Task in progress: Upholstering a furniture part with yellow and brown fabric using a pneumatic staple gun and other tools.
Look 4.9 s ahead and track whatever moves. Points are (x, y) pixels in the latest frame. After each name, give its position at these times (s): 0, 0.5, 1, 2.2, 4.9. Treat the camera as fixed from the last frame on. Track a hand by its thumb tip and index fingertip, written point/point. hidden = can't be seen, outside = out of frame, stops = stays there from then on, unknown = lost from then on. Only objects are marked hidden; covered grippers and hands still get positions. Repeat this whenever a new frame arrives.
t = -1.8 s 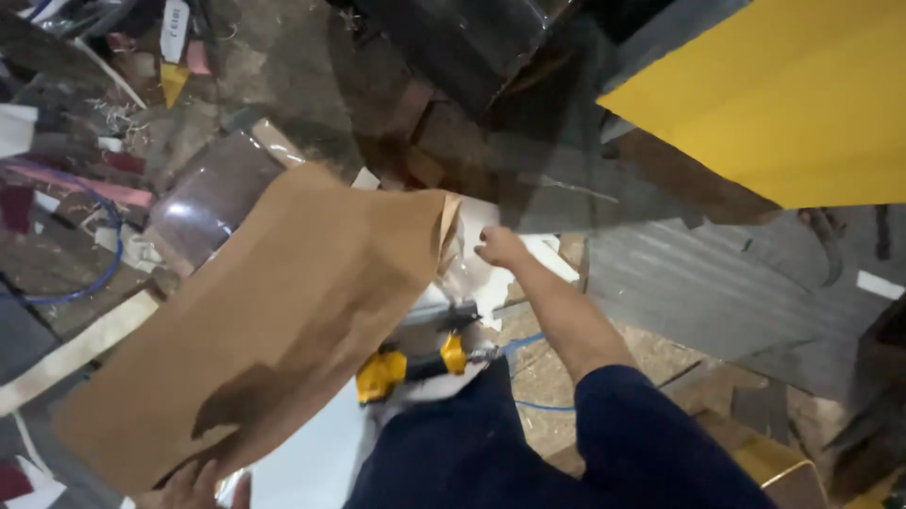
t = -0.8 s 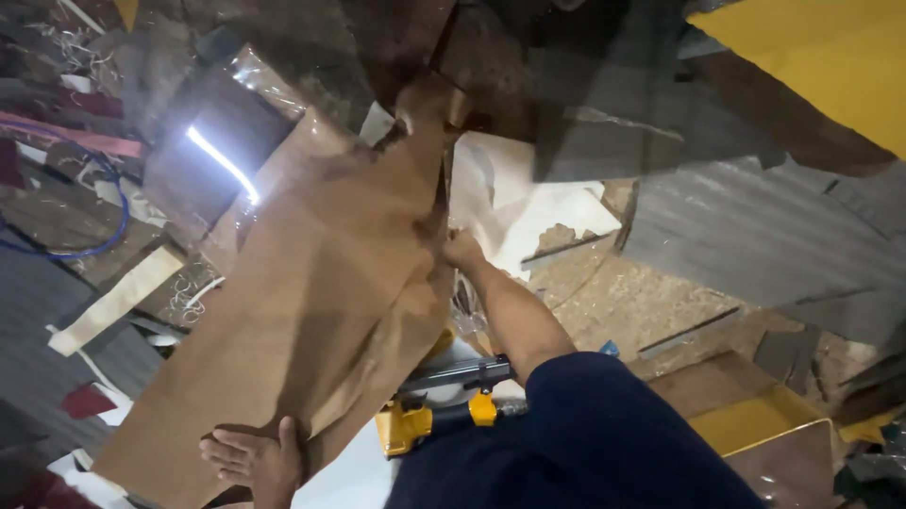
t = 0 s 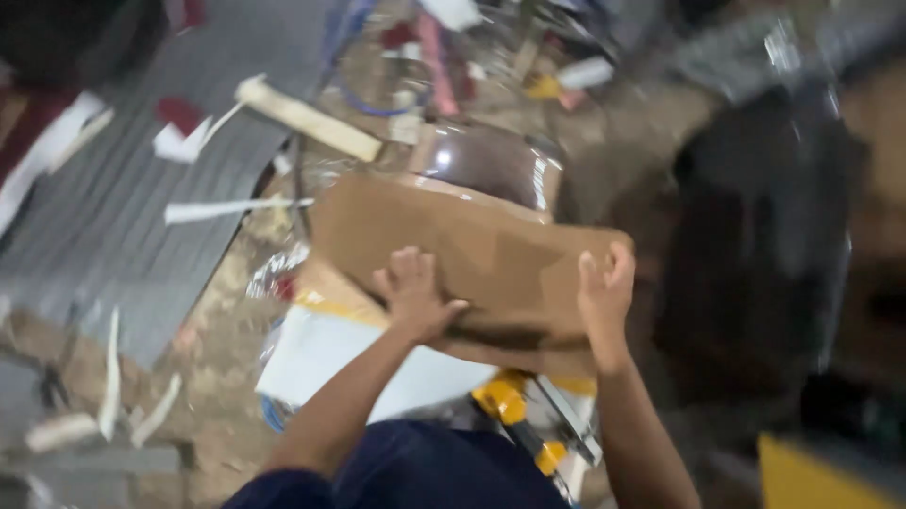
brown fabric sheet: (474, 269) (390, 244) (354, 230) (340, 220) (456, 242)
left hand: (464, 306)/(428, 256) (279, 241)/(264, 222) (325, 274)/(337, 263) (302, 285)/(313, 268) (397, 250)/(398, 253)
right hand: (581, 259)/(608, 246) (415, 266)/(447, 236) (346, 280)/(354, 243) (324, 292)/(331, 273) unknown

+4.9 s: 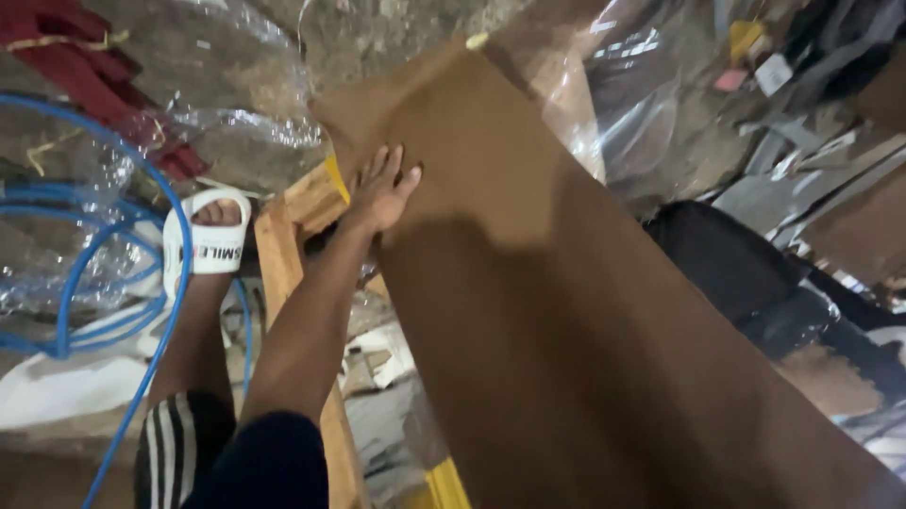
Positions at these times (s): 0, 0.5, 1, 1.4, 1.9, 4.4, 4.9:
brown fabric sheet: (559, 304) (570, 304) (621, 397) outside outside (584, 317) (580, 333)
left hand: (417, 171)/(396, 143) (394, 144)/(366, 125) (394, 191)/(365, 156) (525, 363)/(493, 302) (531, 361)/(490, 298) unknown

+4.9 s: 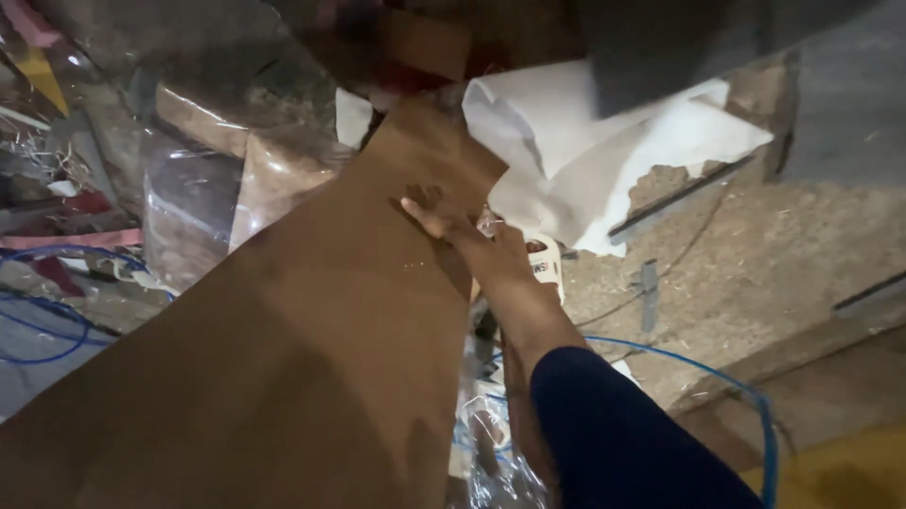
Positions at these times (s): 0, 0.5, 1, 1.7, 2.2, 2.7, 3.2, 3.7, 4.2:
brown fabric sheet: (290, 346) outside outside outside outside outside outside outside outside
right hand: (411, 206)/(420, 193) (546, 209)/(546, 192) outside outside outside outside outside outside outside

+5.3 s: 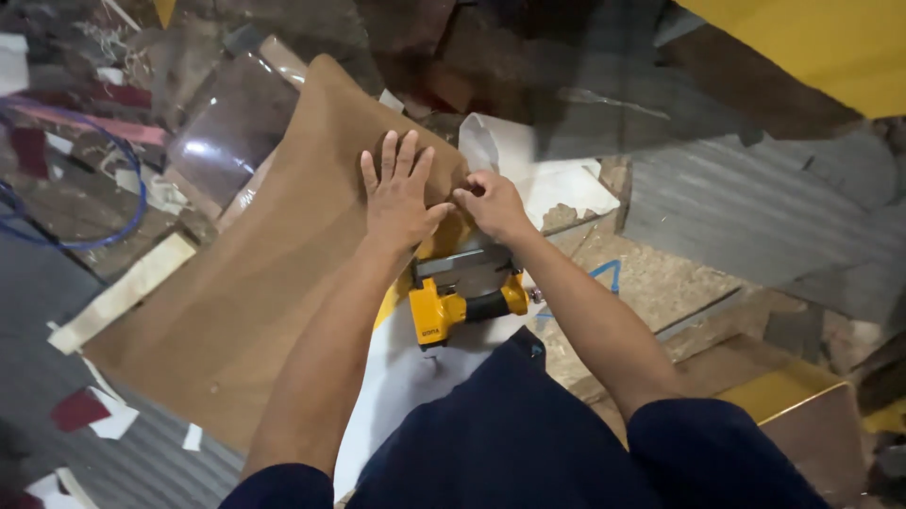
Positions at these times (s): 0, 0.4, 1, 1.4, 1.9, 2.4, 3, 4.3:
brown fabric sheet: (283, 262) (268, 282) (274, 288) (279, 289) (283, 284) (286, 283) (284, 282) (280, 316)
yellow pneumatic staple gun: (464, 297) (464, 297) (469, 289) (528, 258) (513, 227) (511, 222) (503, 223) (516, 215)
left hand: (448, 209)/(428, 150) (452, 207)/(432, 146) (458, 207)/(438, 146) (457, 205)/(437, 145) (458, 205)/(435, 142) (454, 205)/(434, 139) (456, 205)/(435, 139) (276, 438)/(266, 431)
right hand: (458, 193)/(464, 186) (476, 220)/(486, 196) (473, 322)/(443, 280) (511, 274)/(507, 259) (501, 238)/(491, 224) (498, 234)/(488, 220) (489, 239)/(480, 225) (505, 228)/(497, 217)

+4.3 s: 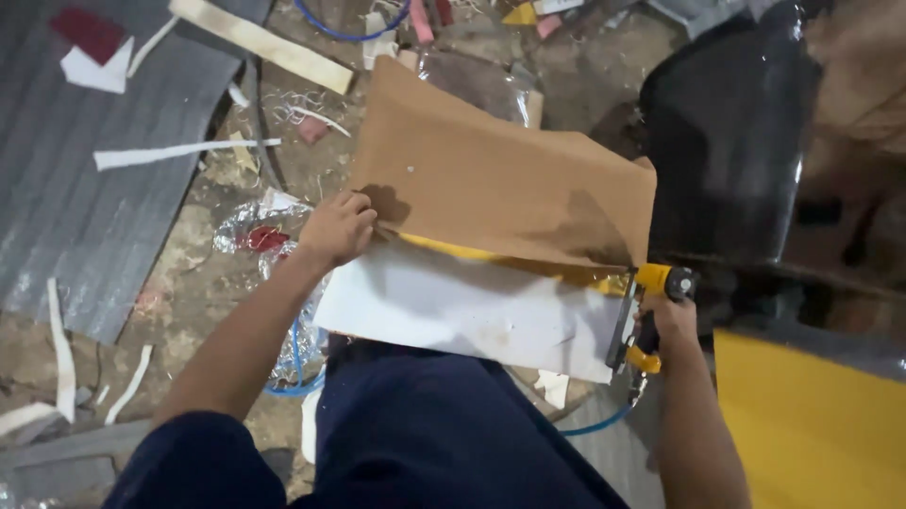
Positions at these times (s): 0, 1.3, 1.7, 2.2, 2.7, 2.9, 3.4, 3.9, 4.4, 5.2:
brown fabric sheet: (503, 184) (454, 145) (443, 139) (433, 139) (431, 139) (433, 141) (429, 135) (440, 134) (473, 158) (537, 154)
yellow pneumatic staple gun: (651, 308) (454, 311) (427, 292) (399, 271) (378, 242) (379, 239) (367, 231) (358, 225) (366, 235) (548, 352)
left hand: (369, 230)/(369, 218) (354, 204)/(354, 192) (347, 187)/(346, 179) (344, 191)/(347, 194) (349, 198)/(347, 200) (351, 200)/(348, 202) (350, 201)/(347, 203) (351, 201)/(347, 200) (353, 204)/(350, 202) (585, 248)/(617, 224)
right hand: (646, 305)/(644, 297) (437, 314)/(451, 301) (406, 300)/(421, 288) (381, 282)/(392, 262) (364, 242)/(373, 237) (363, 243)/(373, 236) (352, 239)/(359, 232) (343, 231)/(347, 224) (346, 242)/(356, 237) (535, 346)/(551, 342)

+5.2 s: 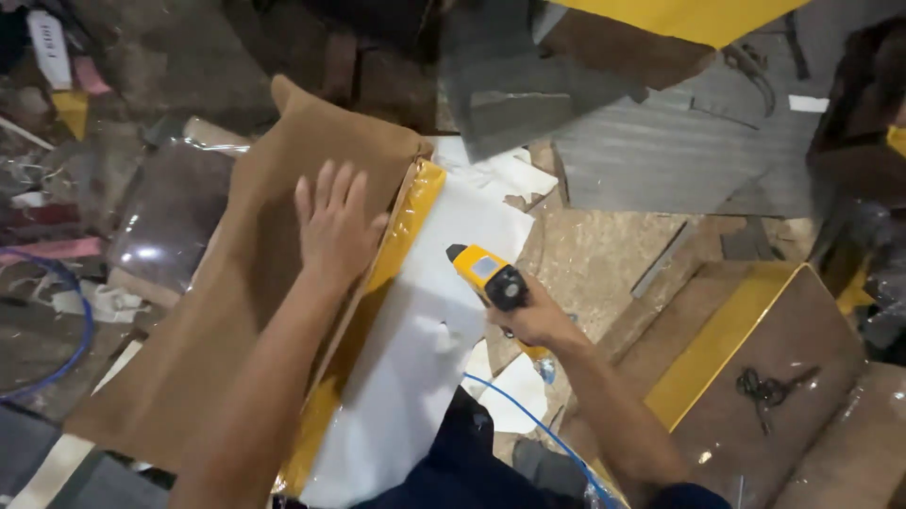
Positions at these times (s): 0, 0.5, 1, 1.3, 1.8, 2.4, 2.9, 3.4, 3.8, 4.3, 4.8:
brown fabric sheet: (248, 276) (246, 258) (261, 241) (261, 248) (264, 247) (266, 259) (267, 265) (268, 274) (255, 256) (256, 276) (260, 288)
yellow pneumatic staple gun: (495, 290) (485, 186) (473, 173) (475, 169) (483, 174) (480, 189) (471, 206) (463, 218) (443, 217) (460, 226) (453, 239)
left hand: (384, 220)/(360, 175) (407, 186)/(387, 126) (405, 182)/(386, 122) (403, 183)/(384, 120) (405, 182)/(386, 121) (401, 187)/(388, 126) (392, 169)/(392, 129) (394, 188)/(393, 131) (380, 222)/(366, 161) (372, 253)/(346, 191) (371, 253)/(346, 191)
right hand: (485, 308)/(485, 280) (485, 204)/(484, 183) (477, 193)/(489, 169) (479, 190)/(489, 168) (484, 200)/(507, 164) (482, 213)/(506, 178) (472, 229)/(497, 195) (464, 240)/(490, 206) (444, 244)/(453, 229) (460, 248)/(480, 220) (452, 264)/(477, 229)

